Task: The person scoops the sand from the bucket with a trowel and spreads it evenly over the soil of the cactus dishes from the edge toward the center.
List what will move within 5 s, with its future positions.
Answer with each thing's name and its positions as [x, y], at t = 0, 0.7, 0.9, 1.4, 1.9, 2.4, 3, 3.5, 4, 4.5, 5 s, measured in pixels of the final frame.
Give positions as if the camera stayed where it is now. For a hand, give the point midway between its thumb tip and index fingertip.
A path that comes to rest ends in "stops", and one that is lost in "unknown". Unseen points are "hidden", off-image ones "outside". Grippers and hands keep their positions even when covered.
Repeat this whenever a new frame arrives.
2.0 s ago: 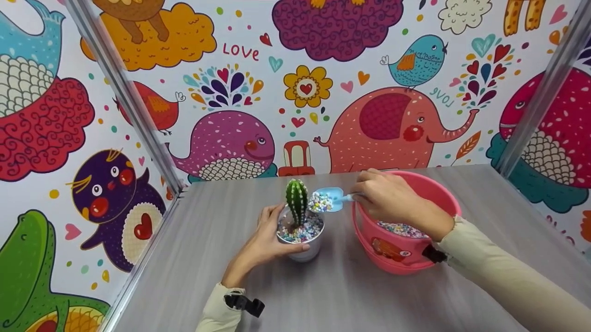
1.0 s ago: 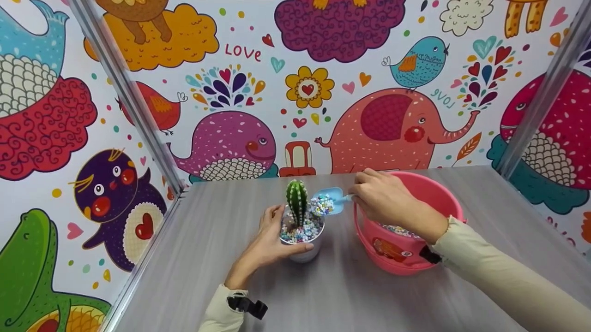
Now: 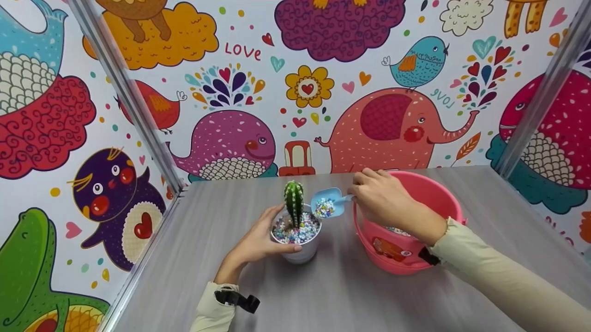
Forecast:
light blue plastic trowel: [337, 201] [336, 201] [336, 201] [335, 202] [335, 201] [332, 202] [332, 200] [330, 200] [329, 200] [325, 204] [324, 204]
right hand: [352, 205] [351, 206] [351, 205] [351, 205] [349, 204] [348, 204] [348, 202] [346, 203] [344, 202] [338, 206] [337, 207]

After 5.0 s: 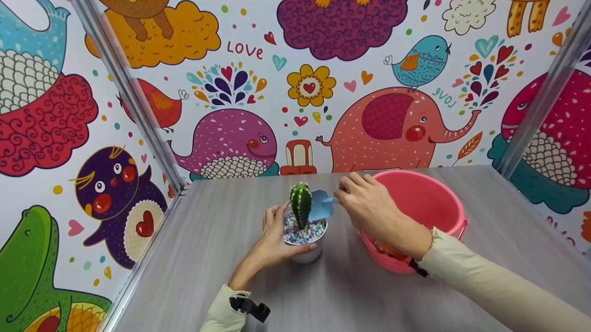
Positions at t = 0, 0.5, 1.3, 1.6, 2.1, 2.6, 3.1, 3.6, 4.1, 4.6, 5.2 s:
light blue plastic trowel: [326, 203] [329, 201] [353, 191] [371, 188] [397, 188] [401, 200] [402, 205] [401, 219] [400, 219] [400, 221] [399, 223]
left hand: [303, 226] [300, 226] [295, 224] [293, 225] [284, 208] [322, 206] [373, 217] stops
right hand: [339, 205] [342, 204] [372, 201] [390, 199] [415, 201] [418, 210] [414, 209] [408, 220] [406, 219] [407, 224] [407, 229]

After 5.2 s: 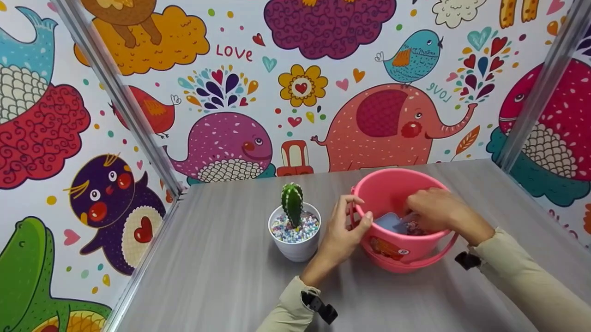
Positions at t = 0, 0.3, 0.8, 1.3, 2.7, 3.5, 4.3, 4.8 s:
light blue plastic trowel: [395, 222] [393, 223] [393, 223] [392, 223] [394, 214] [400, 213] [398, 209] [396, 205]
left hand: [368, 213] [367, 213] [368, 213] [367, 213] [367, 214] [368, 212] [365, 206] [316, 193]
right hand: [403, 228] [403, 231] [404, 233] [401, 231] [404, 220] [413, 221] [413, 218] [410, 214]

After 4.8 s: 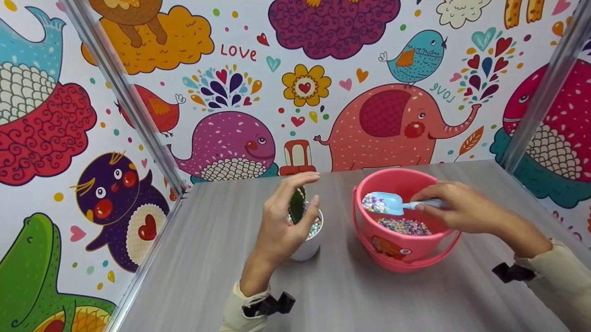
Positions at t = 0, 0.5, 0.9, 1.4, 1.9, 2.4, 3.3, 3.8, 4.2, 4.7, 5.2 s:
light blue plastic trowel: [398, 205] [389, 196] [372, 196] [355, 195] [344, 198] [337, 203] stops
left hand: [319, 192] [285, 193] [290, 212] [296, 221] stops
right hand: [413, 214] [402, 207] [386, 205] [369, 205] [358, 207] [349, 207] stops

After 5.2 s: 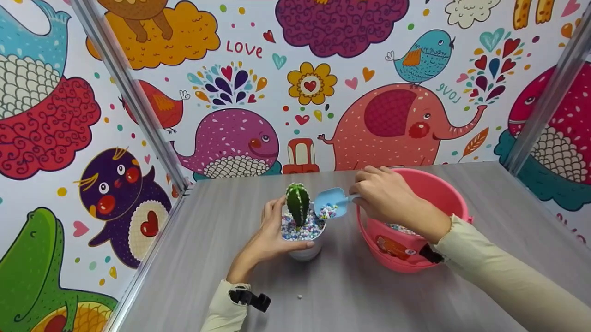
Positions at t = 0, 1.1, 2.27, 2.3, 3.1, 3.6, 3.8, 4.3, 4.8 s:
light blue plastic trowel: [340, 202] [336, 198] [332, 196] [332, 196] [333, 194] [333, 192] [332, 192] [330, 190] [341, 186]
right hand: [353, 206] [350, 201] [346, 200] [346, 200] [351, 194] [349, 195] [349, 194] [346, 192] [357, 192]

